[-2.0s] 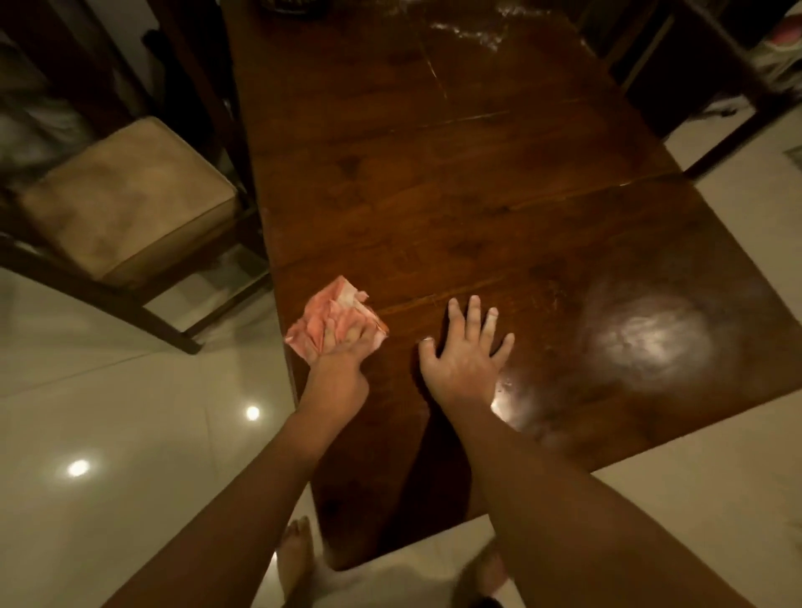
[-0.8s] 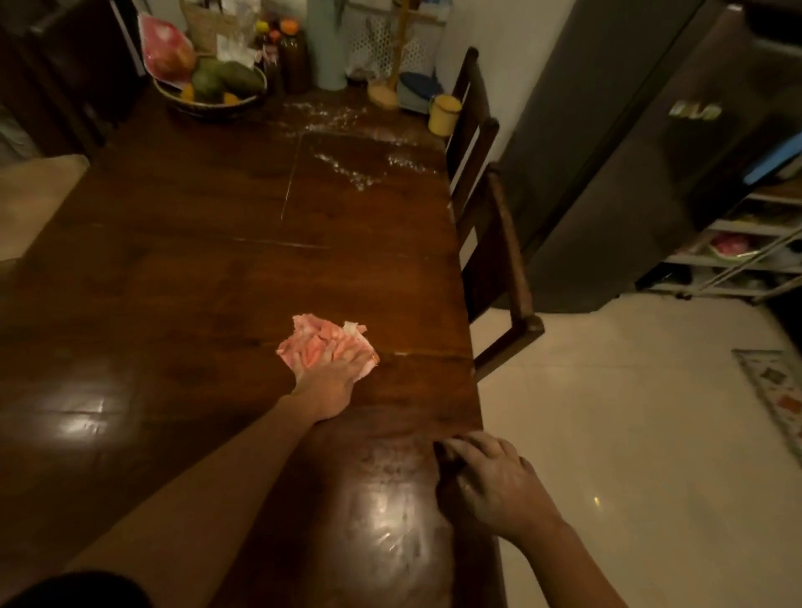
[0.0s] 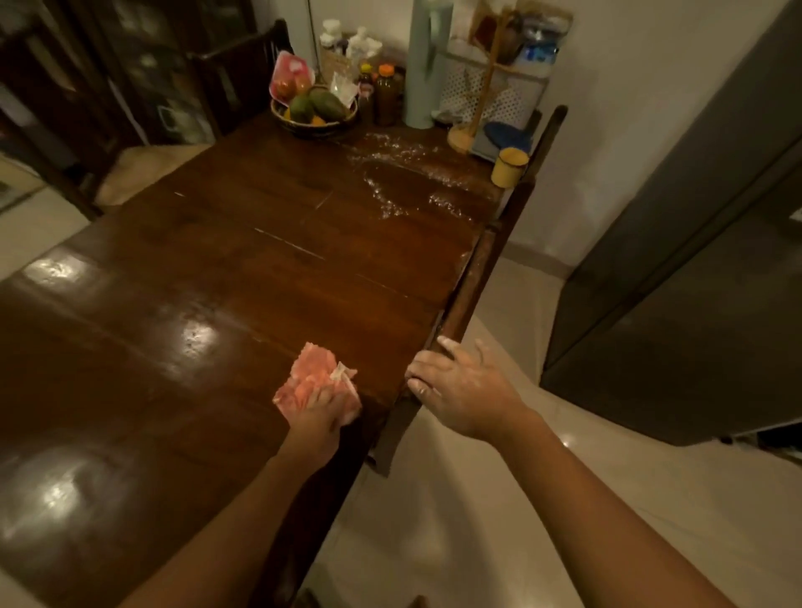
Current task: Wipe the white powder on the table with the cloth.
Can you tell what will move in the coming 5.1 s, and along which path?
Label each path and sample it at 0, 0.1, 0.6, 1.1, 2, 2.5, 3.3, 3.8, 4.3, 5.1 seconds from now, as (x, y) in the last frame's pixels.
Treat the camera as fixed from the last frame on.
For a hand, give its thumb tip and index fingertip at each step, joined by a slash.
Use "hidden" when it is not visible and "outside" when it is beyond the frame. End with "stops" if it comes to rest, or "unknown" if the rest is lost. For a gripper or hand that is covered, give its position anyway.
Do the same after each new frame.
pink cloth: (316, 382) (317, 383) (360, 302) (410, 209) (458, 238) (466, 219) (470, 184) (472, 179) (464, 174) (460, 151)
left hand: (328, 415)/(345, 380) (332, 411)/(345, 372) (385, 316)/(387, 289) (437, 220)/(430, 202) (448, 254)/(461, 258) (464, 241)/(479, 237) (457, 204)/(479, 191) (487, 201)/(485, 182) (470, 192)/(475, 171) (470, 164)/(473, 144)
right hand: (413, 379)/(406, 372) (414, 381)/(407, 374) (460, 285)/(460, 288) (476, 230)/(478, 237) (516, 163)/(517, 176) (515, 166)/(514, 177) (514, 170)/(524, 168) (513, 166)/(517, 170) stops

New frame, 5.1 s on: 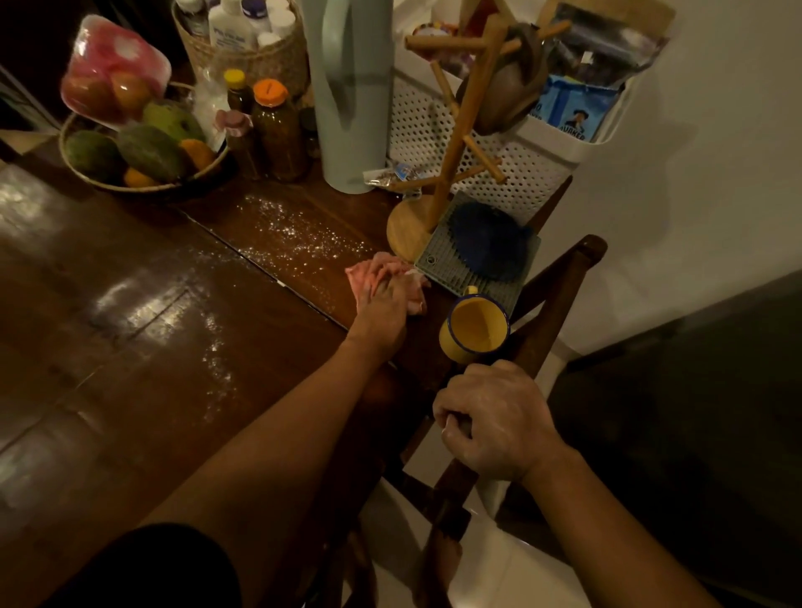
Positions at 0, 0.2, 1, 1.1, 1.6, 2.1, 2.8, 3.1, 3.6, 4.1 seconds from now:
pink cloth: (385, 281) (380, 331) (174, 314) (196, 320) (164, 223) (175, 213) (224, 197) (236, 190) (291, 189) (326, 213)
left hand: (399, 310)/(412, 270) (372, 362)/(401, 340) (211, 345)/(199, 299) (209, 360)/(219, 314) (196, 242)/(188, 208) (168, 223)/(173, 203) (257, 212)/(251, 190) (253, 199)/(259, 188) (284, 210)/(295, 180) (328, 231)/(334, 211)
right hand: (445, 419)/(445, 427) (443, 424)/(451, 433) (306, 384)/(311, 335) (308, 385)/(314, 339) (313, 382)/(313, 338) stops

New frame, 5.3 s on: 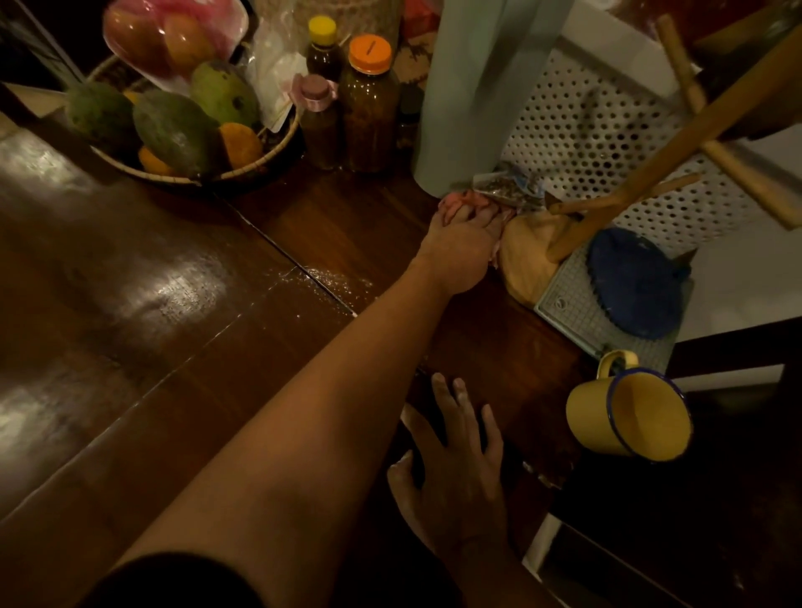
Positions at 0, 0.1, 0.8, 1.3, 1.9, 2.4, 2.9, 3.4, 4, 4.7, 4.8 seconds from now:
pink cloth: (470, 212) (472, 211) (441, 278) (256, 308) (323, 333) (332, 297) (307, 262) (354, 298) (403, 307) (231, 294) (204, 312)
left hand: (487, 246)/(504, 208) (490, 247)/(506, 209) (425, 318)/(456, 311) (254, 362)/(292, 313) (314, 365)/(342, 341) (333, 331)/(368, 311) (297, 290)/(324, 272) (340, 331)/(376, 326) (387, 345)/(426, 335) (215, 328)/(254, 312) (213, 361)/(237, 322)
right hand: (403, 457)/(402, 397) (402, 457)/(399, 397) (410, 456)/(400, 392) (409, 451)/(401, 393) (408, 453)/(400, 395) (408, 452)/(402, 393) (405, 452)/(399, 392) (404, 454)/(398, 396) (407, 453)/(412, 396) (437, 433)/(457, 387) (433, 433)/(455, 385)

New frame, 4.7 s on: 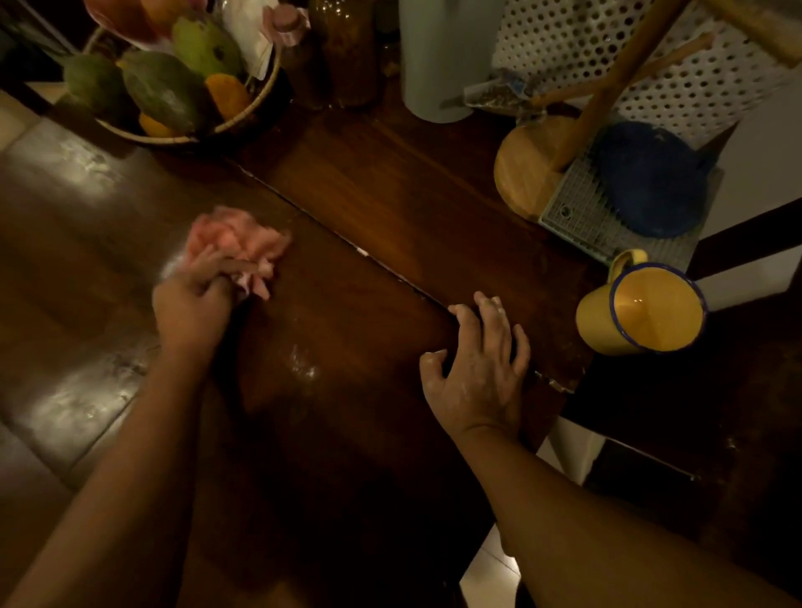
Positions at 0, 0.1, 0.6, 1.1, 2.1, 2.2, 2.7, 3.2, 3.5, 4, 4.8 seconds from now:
pink cloth: (234, 246) (214, 265) (62, 385) (135, 276) (339, 139) (353, 162) (420, 224) (451, 315) (518, 388) (505, 331) outside
left hand: (226, 279)/(257, 260) (229, 308)/(246, 272) (92, 405)/(94, 370) (182, 281)/(172, 255) (364, 174)/(368, 157) (338, 187)/(361, 171) (413, 253)/(435, 235) (485, 363)/(483, 308) (496, 440)/(541, 427) (537, 392)/(543, 332) outside
right hand: (442, 353)/(458, 310) (438, 354)/(457, 308) (413, 377)/(423, 319) (410, 374)/(417, 320) (414, 372)/(420, 320) (413, 373)/(417, 321) (412, 363)/(422, 309) (524, 466)/(489, 425) (669, 557)/(624, 536) (670, 552)/(626, 551) outside

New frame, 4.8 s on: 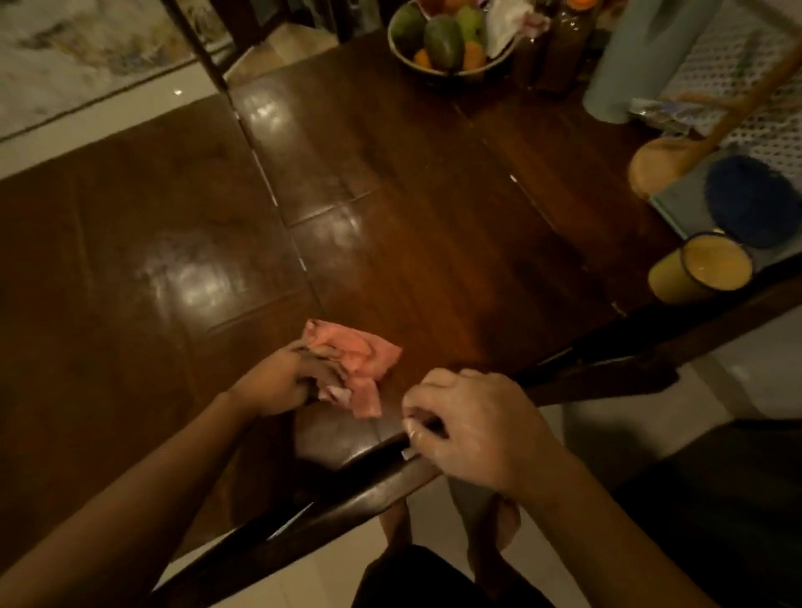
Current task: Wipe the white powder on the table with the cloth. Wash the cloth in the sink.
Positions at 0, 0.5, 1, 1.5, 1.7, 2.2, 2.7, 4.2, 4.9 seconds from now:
pink cloth: (352, 361) (258, 383) (162, 389) (100, 333) outside (51, 450) (25, 578) outside hidden
left hand: (315, 391)/(343, 388) (225, 416)/(259, 406) (185, 425)/(193, 380) (122, 338)/(106, 322) outside (76, 458)/(70, 433) (55, 580)/(41, 562) outside unknown
right hand: (402, 423)/(402, 413) (312, 393)/(316, 352) (263, 370)/(285, 323) (265, 366)/(281, 321) (252, 394)/(241, 351) (249, 401)/(236, 363) (249, 436)/(215, 417) outside unknown

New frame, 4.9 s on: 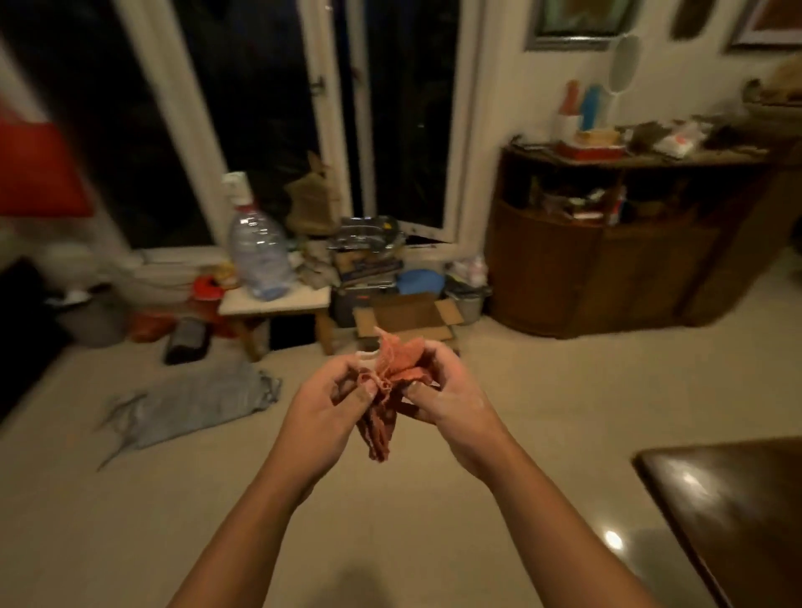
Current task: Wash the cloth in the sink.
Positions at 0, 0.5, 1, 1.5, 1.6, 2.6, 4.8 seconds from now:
pink cloth: (390, 386) (13, 416) outside hidden hidden hidden hidden
left hand: (372, 385)/(386, 368) outside outside unknown
right hand: (401, 392)/(400, 364) (42, 391)/(22, 369) outside unknown

